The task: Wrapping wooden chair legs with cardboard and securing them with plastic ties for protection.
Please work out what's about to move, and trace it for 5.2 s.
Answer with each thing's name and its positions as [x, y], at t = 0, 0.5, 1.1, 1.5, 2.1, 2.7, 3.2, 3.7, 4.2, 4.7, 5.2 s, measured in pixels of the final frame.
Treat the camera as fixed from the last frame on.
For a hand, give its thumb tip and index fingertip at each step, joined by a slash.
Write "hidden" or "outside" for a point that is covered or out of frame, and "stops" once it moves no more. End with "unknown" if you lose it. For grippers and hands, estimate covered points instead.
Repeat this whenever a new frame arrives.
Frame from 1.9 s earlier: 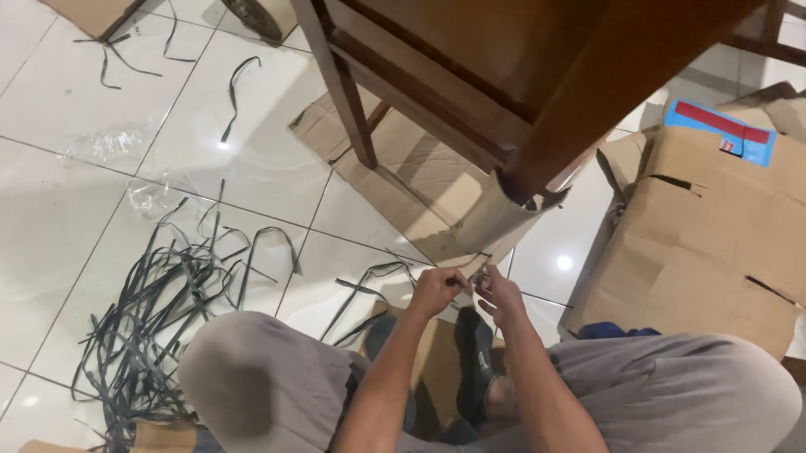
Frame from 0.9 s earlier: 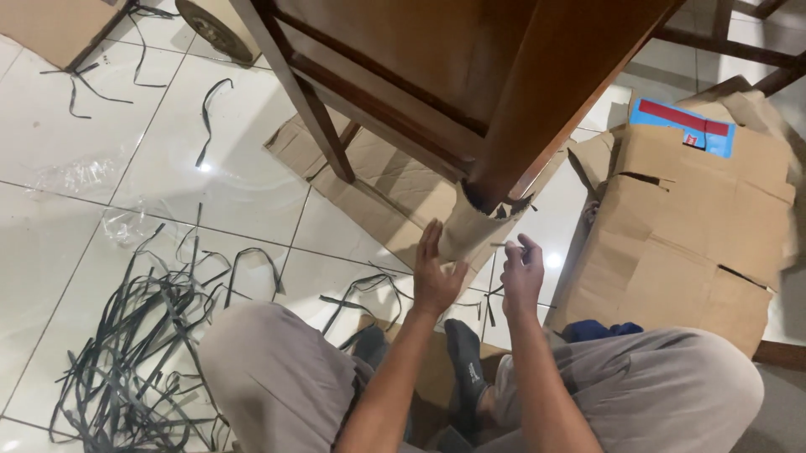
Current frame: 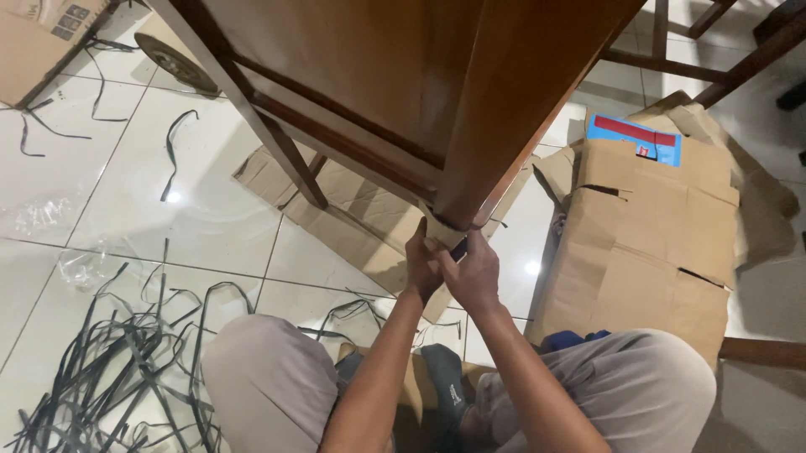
black plastic tie: hidden hidden hidden hidden hidden [399, 231] [401, 235] [413, 237] [420, 241] [424, 245] [440, 256]
left hand: [448, 238]/[441, 217] [439, 228]/[442, 210] [445, 251]/[433, 223] [450, 254]/[433, 223] [427, 213]/[426, 206] [408, 227]/[407, 234] [413, 235]/[415, 236] [417, 241]/[427, 239] [423, 242]/[430, 243] [426, 244]/[432, 249] [437, 255]/[435, 244]
right hand: [438, 247]/[453, 231] [434, 246]/[454, 219] [442, 255]/[444, 244] [442, 256]/[440, 245] [431, 247]/[438, 242] [427, 245]/[442, 235] [426, 244]/[444, 229] [425, 244]/[444, 230] [433, 243]/[471, 226] [450, 253]/[461, 247] [452, 271]/[447, 260]

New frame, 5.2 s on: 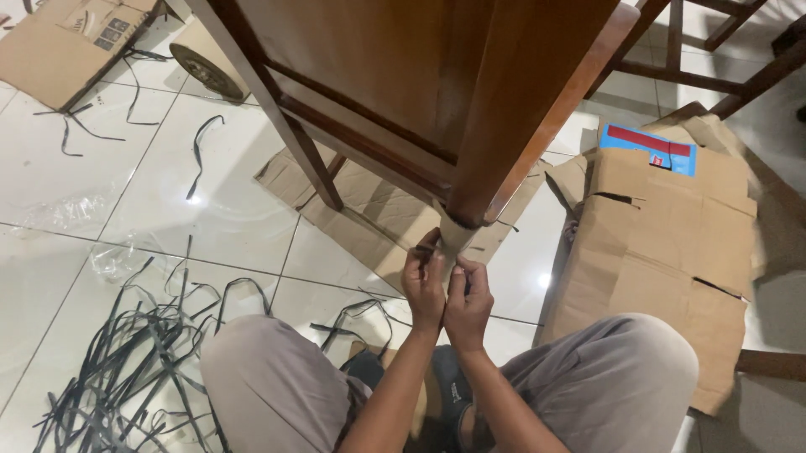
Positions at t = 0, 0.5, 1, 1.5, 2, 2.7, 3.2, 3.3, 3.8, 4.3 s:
left hand: [444, 253]/[443, 243] [445, 259]/[447, 259] [447, 262]/[446, 262] [447, 272]/[450, 269] [451, 268]/[448, 264] [445, 251]/[450, 256] [443, 252]/[445, 256] [443, 250]/[443, 256] [445, 253]/[442, 256] [440, 249]/[441, 255]
right hand: [459, 270]/[454, 259] [452, 284]/[441, 274] [454, 286]/[444, 282] [447, 254]/[449, 261] [453, 253]/[451, 260] [463, 258]/[462, 266] [462, 256]/[459, 263] [458, 259]/[456, 263] [450, 263]/[444, 260] [465, 268]/[457, 262]

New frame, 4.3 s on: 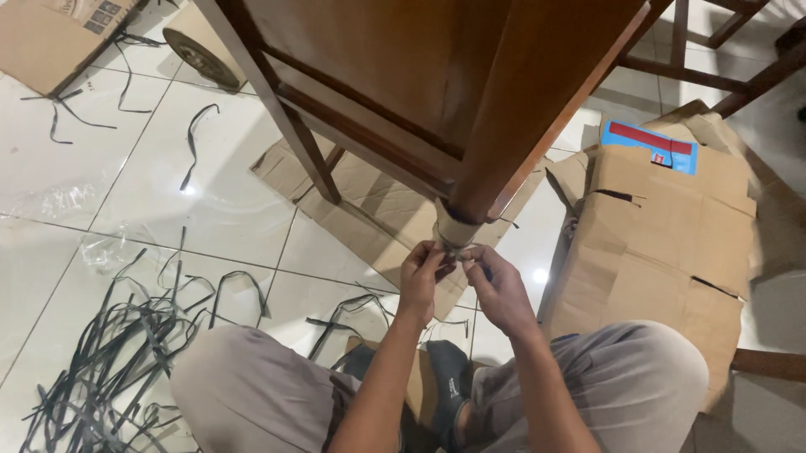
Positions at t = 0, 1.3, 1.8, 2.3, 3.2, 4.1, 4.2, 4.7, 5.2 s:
left hand: [441, 246]/[443, 253] [453, 260]/[453, 269] [444, 253]/[454, 255] [454, 254]/[451, 258] [459, 265]/[458, 264] [436, 240]/[438, 245] [431, 238]/[436, 241] [425, 221]/[428, 230] [416, 217]/[419, 228]
right hand: [468, 267]/[460, 260] [470, 267]/[460, 249] [469, 260]/[463, 257] [461, 261]/[465, 259] [463, 264]/[461, 258] [482, 252]/[484, 253] [482, 255]/[479, 252] [481, 255]/[470, 248] [483, 255]/[472, 248]

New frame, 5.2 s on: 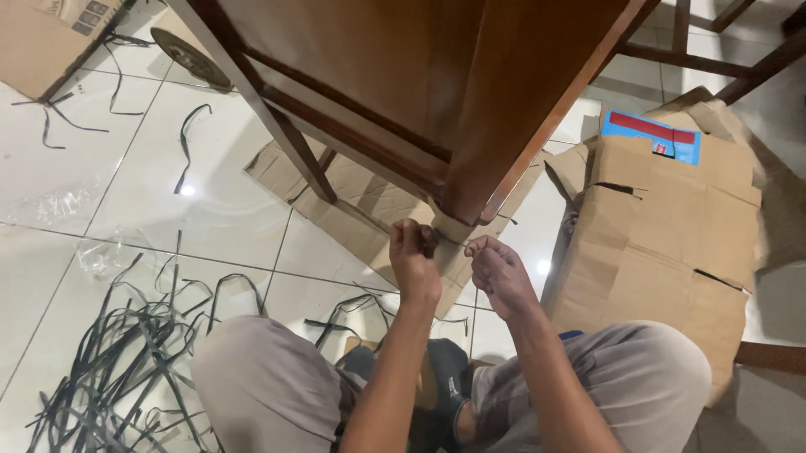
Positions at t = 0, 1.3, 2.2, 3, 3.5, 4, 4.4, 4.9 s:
left hand: [408, 220]/[412, 231] [447, 264]/[459, 273] [453, 254]/[449, 254] [454, 260]/[452, 258] [456, 264]/[456, 263] [452, 267]/[457, 260] [456, 258]/[454, 258] [449, 252]/[447, 250]
right hand: [477, 257]/[466, 250] [463, 262]/[460, 253] stops

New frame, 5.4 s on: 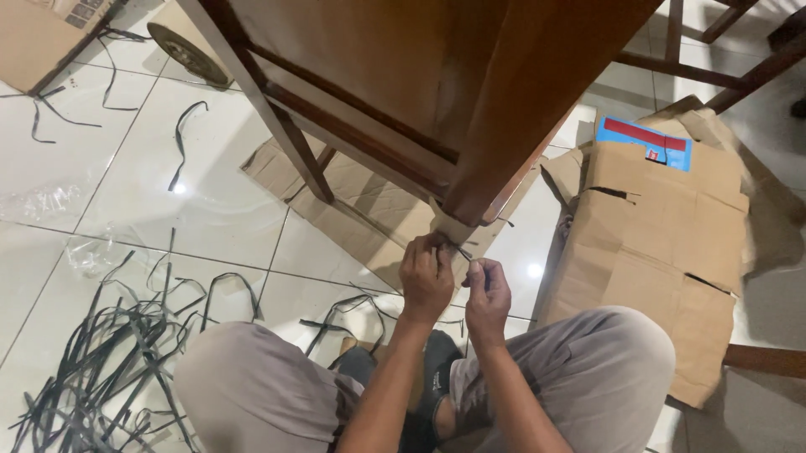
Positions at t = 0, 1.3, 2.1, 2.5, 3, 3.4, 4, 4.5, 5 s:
black plastic tie: [354, 297] [354, 297] [354, 297] [354, 297] [354, 297] [376, 285] [378, 269] [380, 293] [384, 289]
left hand: [443, 245]/[444, 240] [436, 245]/[435, 237] [393, 295]/[396, 290] [398, 316]/[392, 305] [402, 331]/[402, 312] [385, 325]/[373, 302] [386, 286]/[369, 275] [354, 265]/[357, 263] [379, 275]/[389, 289]
right hand: [475, 264]/[469, 269] [454, 274]/[453, 278] [447, 286]/[447, 274] [427, 307]/[425, 297] [420, 327]/[410, 310] [424, 302]/[420, 296] [430, 283]/[431, 282] [432, 306]/[433, 305] [447, 278]/[448, 277]

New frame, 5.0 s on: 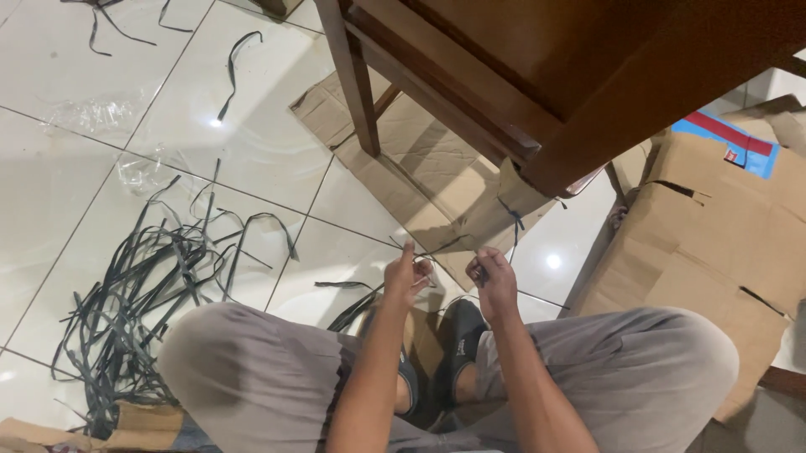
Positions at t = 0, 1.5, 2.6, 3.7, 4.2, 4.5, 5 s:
black plastic tie: [438, 248] [426, 303] [332, 293] [360, 268] [425, 268] [463, 249] [544, 227]
black plastic tie: hidden [410, 248] [387, 261] stops
left hand: [408, 243]/[416, 258] [360, 211]/[371, 211] [219, 223]/[207, 210] [388, 281]/[379, 278] [428, 295]/[428, 293] [449, 264]/[447, 260] [507, 237]/[482, 203]
right hand: [481, 254]/[481, 252] [457, 259]/[454, 269] [386, 306]/[388, 298] [390, 260]/[385, 271] [444, 243]/[437, 242] [487, 255]/[479, 253] [535, 245]/[533, 250]

